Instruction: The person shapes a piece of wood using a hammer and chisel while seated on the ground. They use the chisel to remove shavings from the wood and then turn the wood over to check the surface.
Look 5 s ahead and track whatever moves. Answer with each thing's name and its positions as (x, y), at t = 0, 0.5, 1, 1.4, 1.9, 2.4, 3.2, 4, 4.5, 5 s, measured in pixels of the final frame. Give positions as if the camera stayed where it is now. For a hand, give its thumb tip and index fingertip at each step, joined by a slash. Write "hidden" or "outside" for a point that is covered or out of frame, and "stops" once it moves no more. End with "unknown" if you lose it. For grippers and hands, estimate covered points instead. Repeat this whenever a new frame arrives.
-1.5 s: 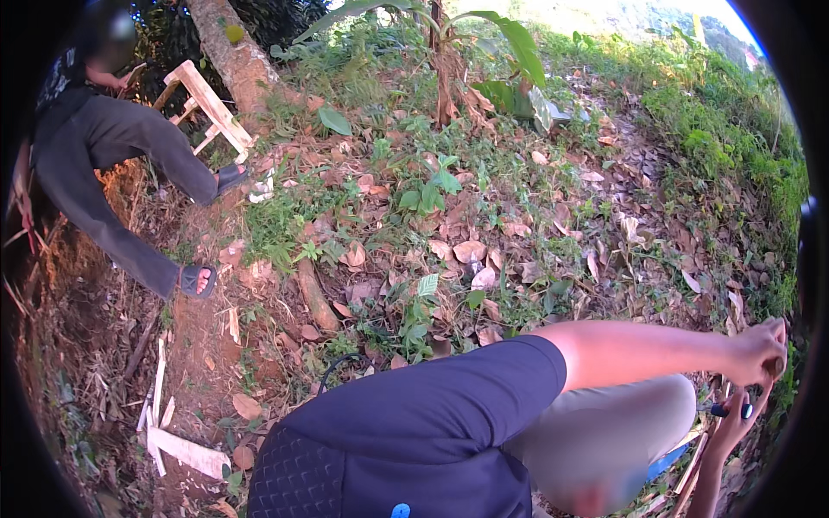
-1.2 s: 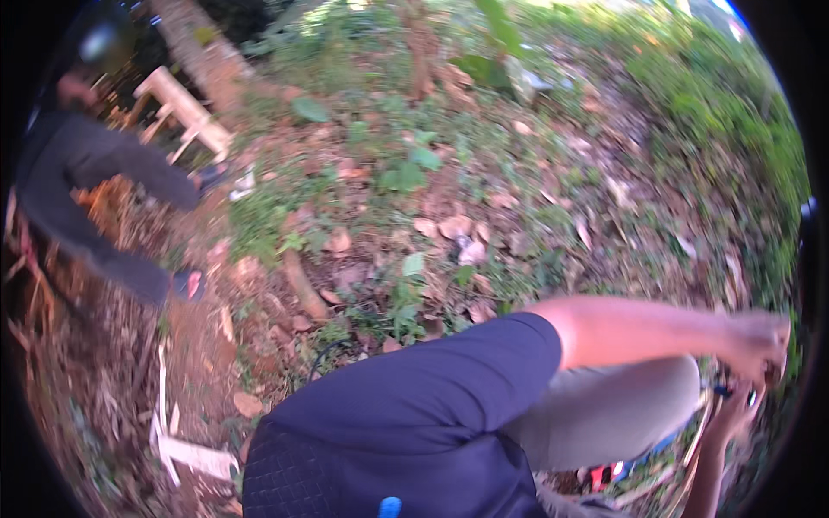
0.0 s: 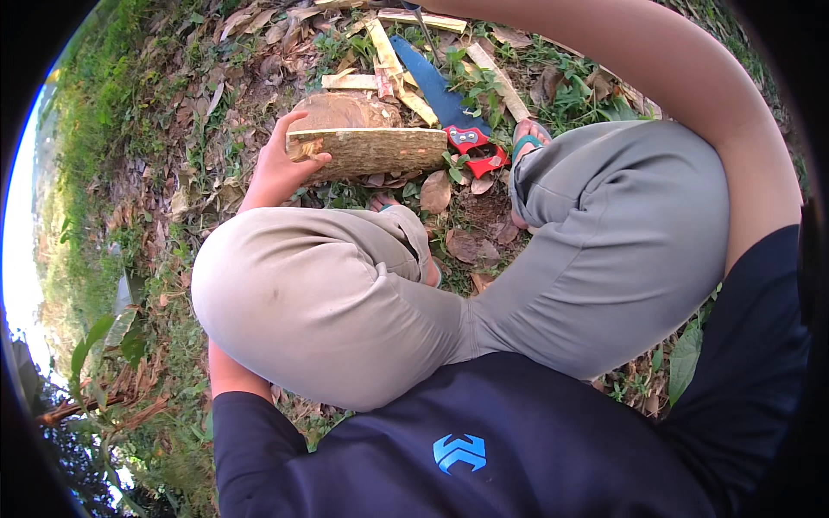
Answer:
claw hammer with wooden handle: hidden hidden outside outside (417, 6) (379, 55) (384, 57) (447, 84) (428, 44) (442, 81)
chisel with blue handle: (421, 21) (436, 20) (439, 17) outside (434, 5) (396, 55) (423, 84) (481, 83) (455, 54) (471, 88)
split piece of wood with bark: (367, 152) (366, 126) (376, 101) (366, 99) (360, 101) (356, 104) (351, 108) (316, 74) (270, 76) (264, 88)
left hand: (326, 153)/(308, 121) (329, 108)/(302, 88) (348, 82)/(318, 62) (336, 75)/(318, 37) (328, 98)/(314, 59) (318, 96)/(302, 62) (318, 108)/(300, 70) (277, 67)/(259, 41) (219, 79)/(201, 62) (213, 88)/(197, 71)
right hand: outside outside outside outside (403, 18)/(412, 10) (379, 73)/(386, 62) (359, 61)/(370, 54) (427, 58)/(449, 65) (415, 19)/(432, 25) (430, 53)/(444, 60)

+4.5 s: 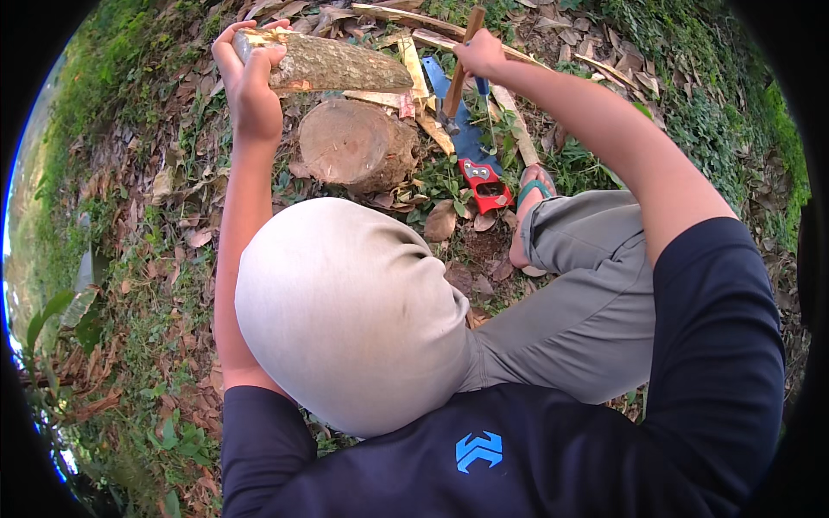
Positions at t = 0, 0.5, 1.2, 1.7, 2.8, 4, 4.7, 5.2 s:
claw hammer with wooden handle: (460, 75) (463, 113) (492, 21) (509, 31) outside outside outside (519, 12)
chisel with blue handle: (483, 91) (489, 126) (540, 22) (556, 40) outside outside (550, 19) (560, 31)
split piece of wood with bark: (326, 63) (316, 75) (415, 112) (425, 98) (425, 114) (398, 97) (405, 104) (412, 103)
left hand: (273, 48)/(255, 23) (263, 56)/(247, 32) (397, 91)/(390, 53) (399, 75)/(392, 40) (424, 94)/(403, 53) (356, 39)/(345, 25) (344, 48)/(325, 27) (400, 92)/(354, 31)
right hand: (455, 47)/(468, 57) (459, 84)/(469, 94) outside outside outside outside outside outside

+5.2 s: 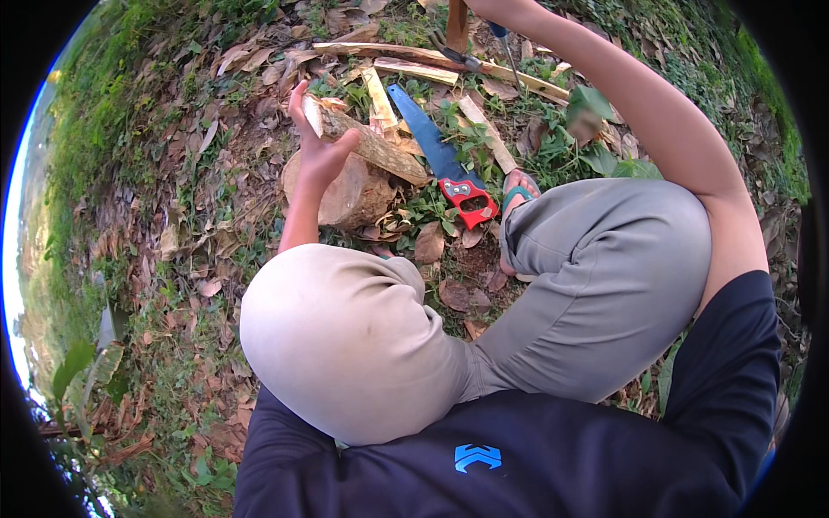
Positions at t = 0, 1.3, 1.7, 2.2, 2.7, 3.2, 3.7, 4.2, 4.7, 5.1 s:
claw hammer with wooden handle: (457, 26) (432, 29) (381, 14) (302, 13) outside (453, 69) (493, 106) (385, 66) (358, 112) (345, 120)
chisel with blue handle: (501, 35) (483, 38) (430, 32) outside (317, 50) (283, 81) (268, 90) (275, 91) (259, 97) (238, 91)
split piece of wood with bark: (369, 144) (371, 160) (361, 160) (368, 159) (368, 159) (368, 159) (368, 159) (368, 159) (372, 167) (357, 180)
left hand: (362, 131)/(308, 81) (302, 132)/(327, 115) (292, 97)/(322, 107) (351, 77)/(334, 58) (337, 60)/(329, 64) (291, 67)/(289, 70) (277, 75)/(272, 77) (282, 77)/(276, 77) (259, 80)/(256, 80) (208, 69)/(219, 61)
right hand: outside outside outside outside outside (439, 51)/(440, 47) (513, 106)/(526, 105) (387, 103)/(396, 97) (358, 146)/(359, 138) (353, 156)/(351, 145)

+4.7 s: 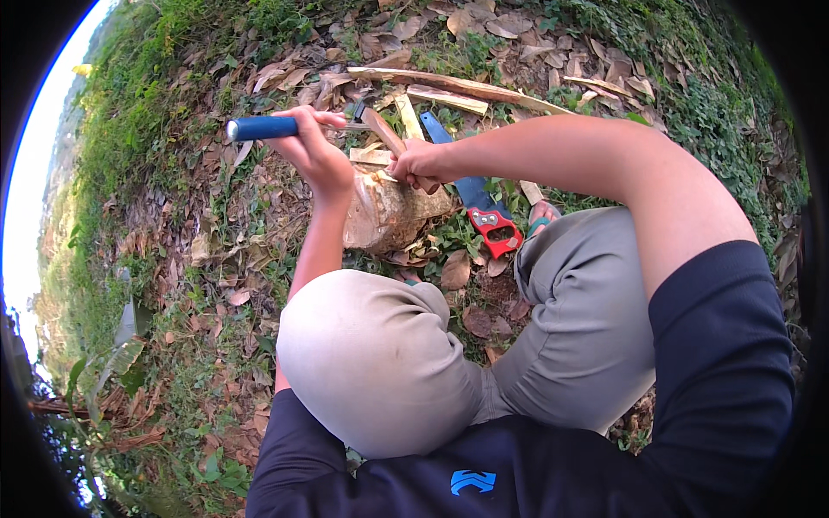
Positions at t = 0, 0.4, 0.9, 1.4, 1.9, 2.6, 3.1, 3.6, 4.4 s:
claw hammer with wooden handle: (391, 141) (379, 148) (389, 135) (391, 134) (399, 116) (365, 124) (389, 119) (406, 113) (402, 117)
chisel with blue handle: (298, 126) (279, 121) (263, 137) (278, 134) (274, 111) (245, 147) (248, 141) (249, 154) (258, 168)
split piece of wood with bark: (404, 198) (390, 209) (397, 194) (398, 193) (391, 188) (364, 204) (372, 199) (385, 192) (388, 192)
left hand: (299, 110)/(295, 109) (251, 98)/(261, 90) (187, 133)/(245, 105) (198, 129)/(263, 103) (244, 109)/(288, 97) (205, 146)/(246, 129) (206, 137)/(246, 124) (186, 155)/(235, 126) (189, 174)/(252, 139)
right hand: (391, 175)/(391, 166) (385, 184)/(384, 173) (394, 166)/(398, 162) (395, 164)/(399, 159) (396, 148)/(403, 144) (351, 189)/(373, 149) (360, 172)/(389, 149) (377, 152)/(402, 145) (368, 150)/(398, 142)

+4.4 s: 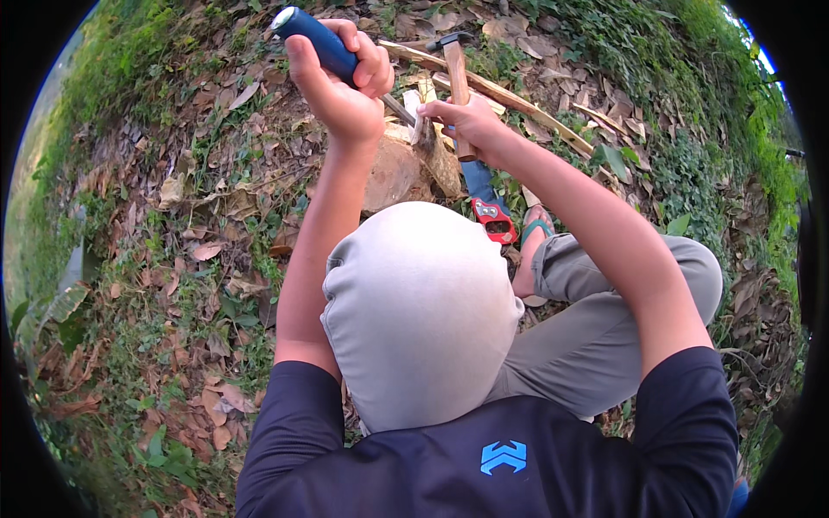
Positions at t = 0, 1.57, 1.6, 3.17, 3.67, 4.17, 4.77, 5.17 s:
claw hammer with wooden handle: (459, 91) (416, 104) (416, 104) outside (117, 57) (147, 90) (166, 69) (141, 55)
chisel with blue handle: (355, 71) (308, 83) (307, 83) hidden (275, 84) (294, 75) (303, 73) (301, 88)
split piece of wood with bark: (437, 153) (404, 162) (404, 162) (411, 161) stops
left hand: (275, 42)/(353, 43) (234, 62)/(298, 59) (234, 62)/(297, 59) unknown
right hand: (418, 110)/(443, 113) (396, 138)/(401, 124) (396, 138)/(400, 125) (484, 4)/(489, 11) unknown

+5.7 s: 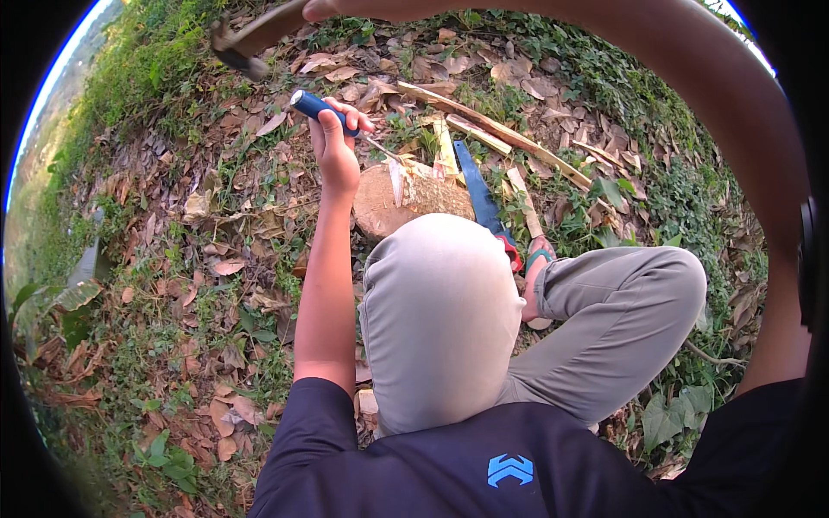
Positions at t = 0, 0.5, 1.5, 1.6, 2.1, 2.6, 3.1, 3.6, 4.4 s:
claw hammer with wooden handle: (269, 30) (286, 40) (327, 49) (299, 23) (335, 65) (358, 56) (350, 68) (342, 76) (353, 84)
chisel with blue handle: (347, 128) (350, 133) (360, 133) (358, 136) (371, 135) (366, 139) stops
left hand: (322, 110)/(342, 106) (321, 116)/(343, 112) (343, 114)/(355, 114) (342, 116)/(354, 115) (355, 115)/(367, 117) (351, 122)/(362, 122) (352, 125)/(363, 123) (356, 127)/(365, 126) (362, 129)/(371, 126)
right hand: (357, 8)/(389, 18) (353, 20)/(382, 26) (377, 19)/(399, 26) (375, 12)/(396, 25) (402, 42)/(414, 46) (429, 37)/(425, 42) (409, 51)/(412, 54) (398, 47)/(407, 53) (401, 74)/(413, 72)

